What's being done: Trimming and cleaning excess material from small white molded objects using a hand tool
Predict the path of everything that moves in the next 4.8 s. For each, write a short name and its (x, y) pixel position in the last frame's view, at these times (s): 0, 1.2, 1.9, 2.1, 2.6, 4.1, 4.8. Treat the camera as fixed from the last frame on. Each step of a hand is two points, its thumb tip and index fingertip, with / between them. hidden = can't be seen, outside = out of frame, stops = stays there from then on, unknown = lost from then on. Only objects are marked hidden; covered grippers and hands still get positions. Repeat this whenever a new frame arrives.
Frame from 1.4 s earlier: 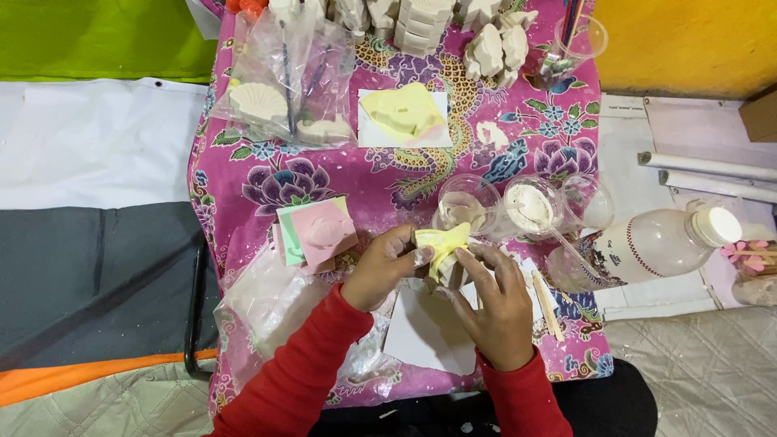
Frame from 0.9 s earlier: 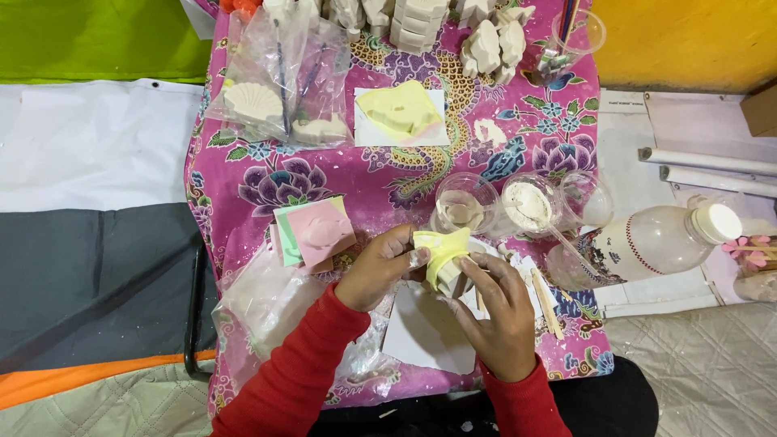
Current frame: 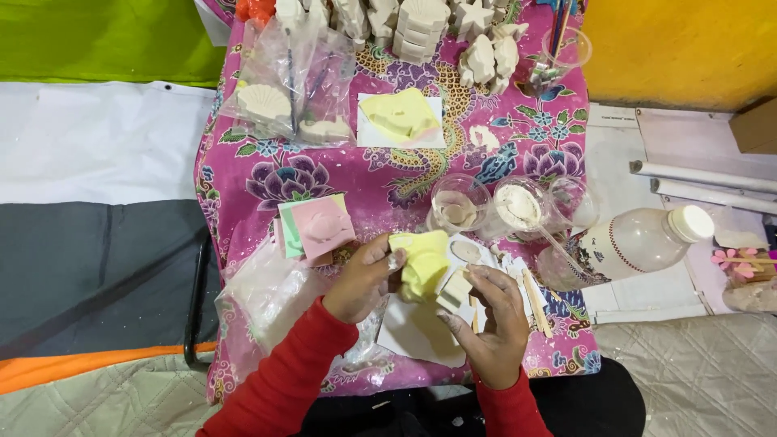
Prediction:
yellow silicone mold: (420, 262) (393, 267) (383, 284) (382, 282) (367, 262) stops
white plaster seashell: (455, 289) (468, 304) (459, 304) (445, 299) (415, 290) (433, 275) (437, 270)
wooden craft stick: (476, 311) hidden hidden hidden hidden (494, 282) (478, 285)
left hand: (405, 256)/(411, 252) (388, 284)/(373, 246) (376, 272)/(368, 262) (370, 269)/(361, 252) (410, 260)/(417, 273) (408, 251)/(443, 248) (418, 260)/(441, 244)
right hand: (440, 316)/(469, 275) (452, 332)/(482, 285) (446, 331)/(473, 283) (434, 326)/(458, 279) (419, 309)/(421, 257) (493, 297)/(496, 274) (475, 304)/(482, 278)

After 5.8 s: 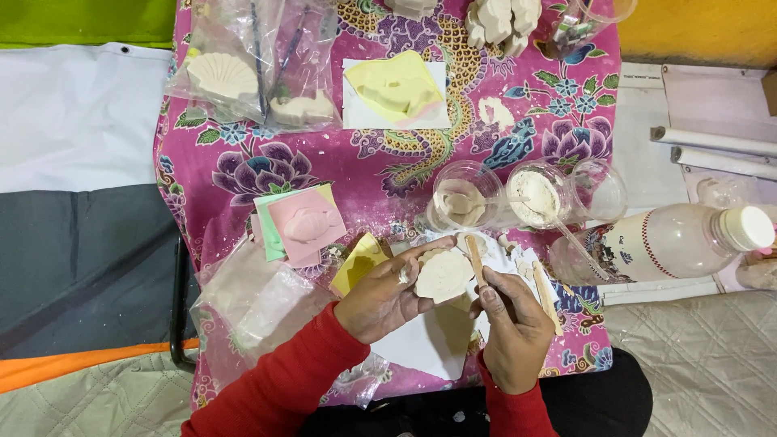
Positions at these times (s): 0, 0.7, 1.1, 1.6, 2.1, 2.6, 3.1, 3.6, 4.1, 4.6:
white plaster seashell: (443, 276) (442, 275) (428, 266) (413, 259) (407, 253) stops
wooden craft stick: (477, 269) (475, 270) (458, 271) (441, 254) (437, 258) (439, 259) (436, 259) (439, 261) (444, 255) (433, 260)
left hand: (416, 260)/(447, 243) (417, 261)/(445, 241) (398, 251)/(432, 228) (382, 247)/(419, 226) (378, 241)/(411, 221) (378, 239)/(417, 222) (378, 237)/(417, 229) (375, 236)/(412, 235) (380, 246)/(413, 219) (377, 246)/(408, 216)
right hand: (483, 293)/(485, 271) (481, 295)/(484, 273) (465, 297)/(468, 275) (456, 280)/(455, 259) (452, 284)/(448, 261) (454, 283)/(451, 262) (454, 281)/(447, 262) (454, 284)/(450, 265) (449, 281)/(454, 259) (440, 287)/(443, 267)

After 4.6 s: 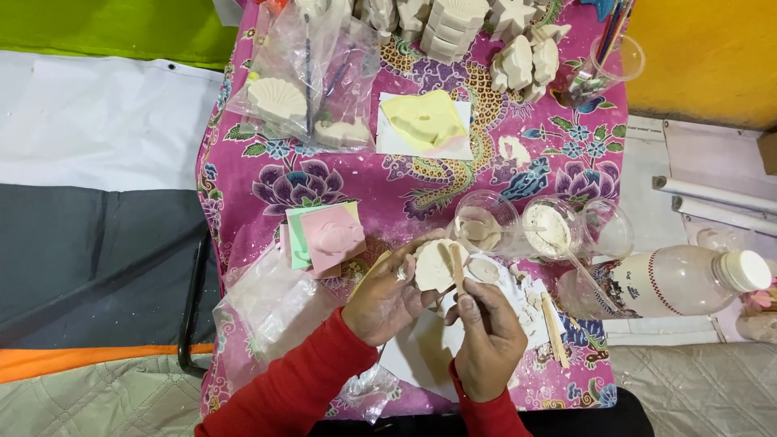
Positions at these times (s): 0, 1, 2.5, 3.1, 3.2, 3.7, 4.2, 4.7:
white plaster seashell: (438, 266) (427, 242) (417, 238) (419, 242) (418, 240) (418, 236) (415, 239) (423, 246)
wooden craft stick: (459, 276) (452, 251) (434, 262) (438, 261) (430, 263) (422, 265) (426, 265) (455, 250)
left hand: (411, 258)/(439, 234) (399, 236)/(428, 210) (405, 267)/(410, 204) (400, 250)/(412, 210) (400, 245)/(412, 209) (401, 245)/(409, 208) (406, 249)/(416, 209) (409, 250)/(426, 213)
right hand: (464, 302)/(468, 283) (459, 278)/(463, 257) (431, 283)/(440, 260) (433, 280)/(445, 258) (426, 284)/(435, 260) (420, 293)/(430, 267) (424, 288)/(434, 264) (462, 277)/(466, 252)

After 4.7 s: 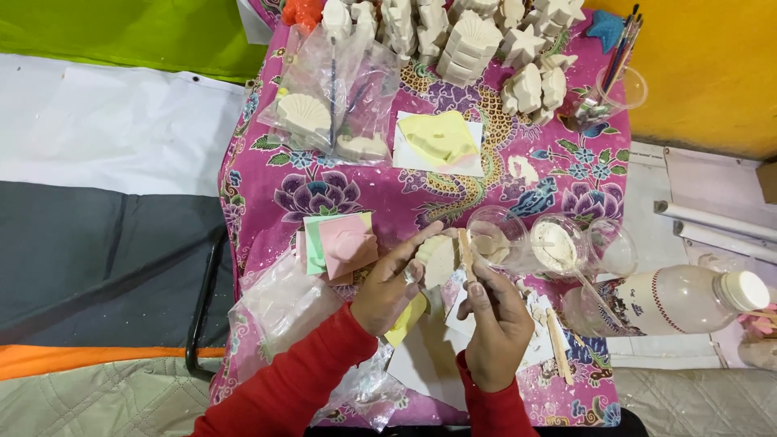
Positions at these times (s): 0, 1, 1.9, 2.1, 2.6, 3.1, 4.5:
white plaster seashell: (437, 259) (434, 266) (439, 268) (441, 268) (438, 272) (415, 268) (405, 253)
wooden craft stick: (467, 263) (460, 273) (461, 275) (456, 281) (468, 272) (443, 277) (443, 304)
left hand: (425, 262)/(440, 227) (430, 277)/(444, 235) (431, 275)/(445, 240) (431, 275)/(446, 238) (431, 278)/(448, 244) (403, 254)/(434, 248) (383, 234)/(417, 232)
right hand: (474, 289)/(478, 266) (470, 299)/(472, 278) (473, 297)/(471, 279) (470, 305)/(466, 287) (487, 292)/(482, 275) (452, 299)/(452, 275) (455, 312)/(453, 296)

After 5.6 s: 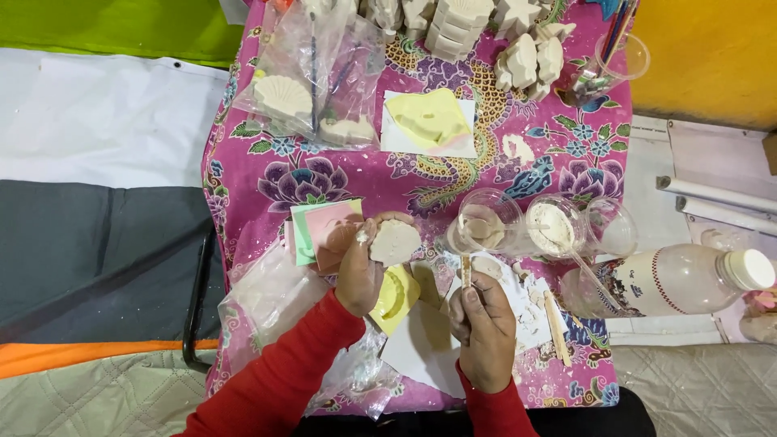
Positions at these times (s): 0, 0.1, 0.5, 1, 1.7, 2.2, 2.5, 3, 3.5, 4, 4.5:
white plaster seashell: (395, 243) (393, 242) (394, 242) (394, 242) (393, 241) (399, 246) (404, 253) stops
wooden craft stick: (466, 274) (464, 274) (465, 277) (465, 304) (460, 279) (453, 282) (439, 263) (432, 258) (425, 266) (413, 267) (420, 264)
left hand: (369, 222)/(405, 221) (368, 221)/(405, 220) (369, 221)/(406, 221) (373, 225)/(406, 221) (371, 223)/(405, 222) (396, 243)/(412, 224) (382, 238)/(415, 230) (390, 244)/(417, 227) (390, 243)/(420, 235) (386, 239)/(420, 233) (387, 238)/(421, 237)
right hand: (469, 292)/(461, 274) (468, 292)/(460, 280) (465, 291)/(455, 291) (482, 293)/(464, 316) (456, 292)/(440, 276) (449, 304)/(439, 266) (435, 284)/(444, 266) (430, 277)/(439, 264) (424, 281)/(432, 269) (420, 284)/(424, 273) (424, 278)/(431, 268)

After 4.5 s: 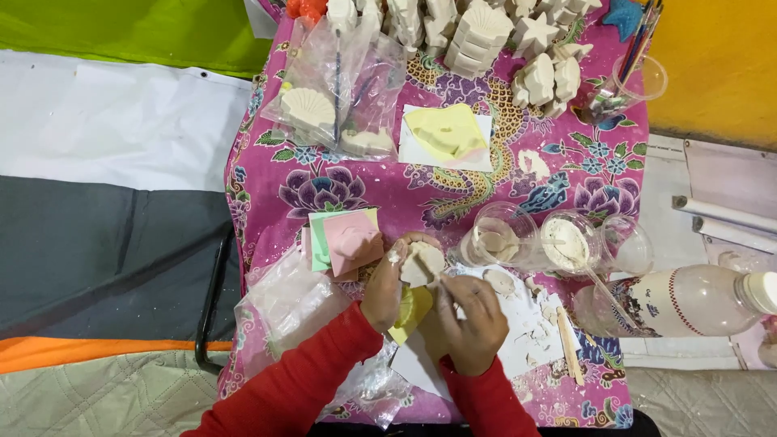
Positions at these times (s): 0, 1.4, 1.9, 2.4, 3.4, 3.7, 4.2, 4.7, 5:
white plaster seashell: (421, 263) (417, 258) (408, 250) (410, 262) (406, 257) (409, 257) (409, 263) stops
wooden craft stick: (433, 273) (428, 267) (414, 272) (439, 255) (430, 266) (432, 271) (428, 276) (416, 290) (419, 295)
left hand: (402, 246)/(436, 246) (393, 233)/(422, 237) (376, 231)/(402, 230) (395, 228)/(428, 245) (387, 231)/(424, 241) (409, 263)/(407, 236) (379, 244)/(416, 241) (381, 246)/(418, 241) (402, 259)/(424, 245)
right hand: (438, 286)/(444, 277) (441, 282)/(440, 270) (426, 293)/(428, 280) (461, 261)/(456, 256) (446, 286)/(447, 272) (439, 290)/(446, 277) (429, 296)/(434, 278) (415, 309)/(416, 293) (419, 308)/(421, 295)

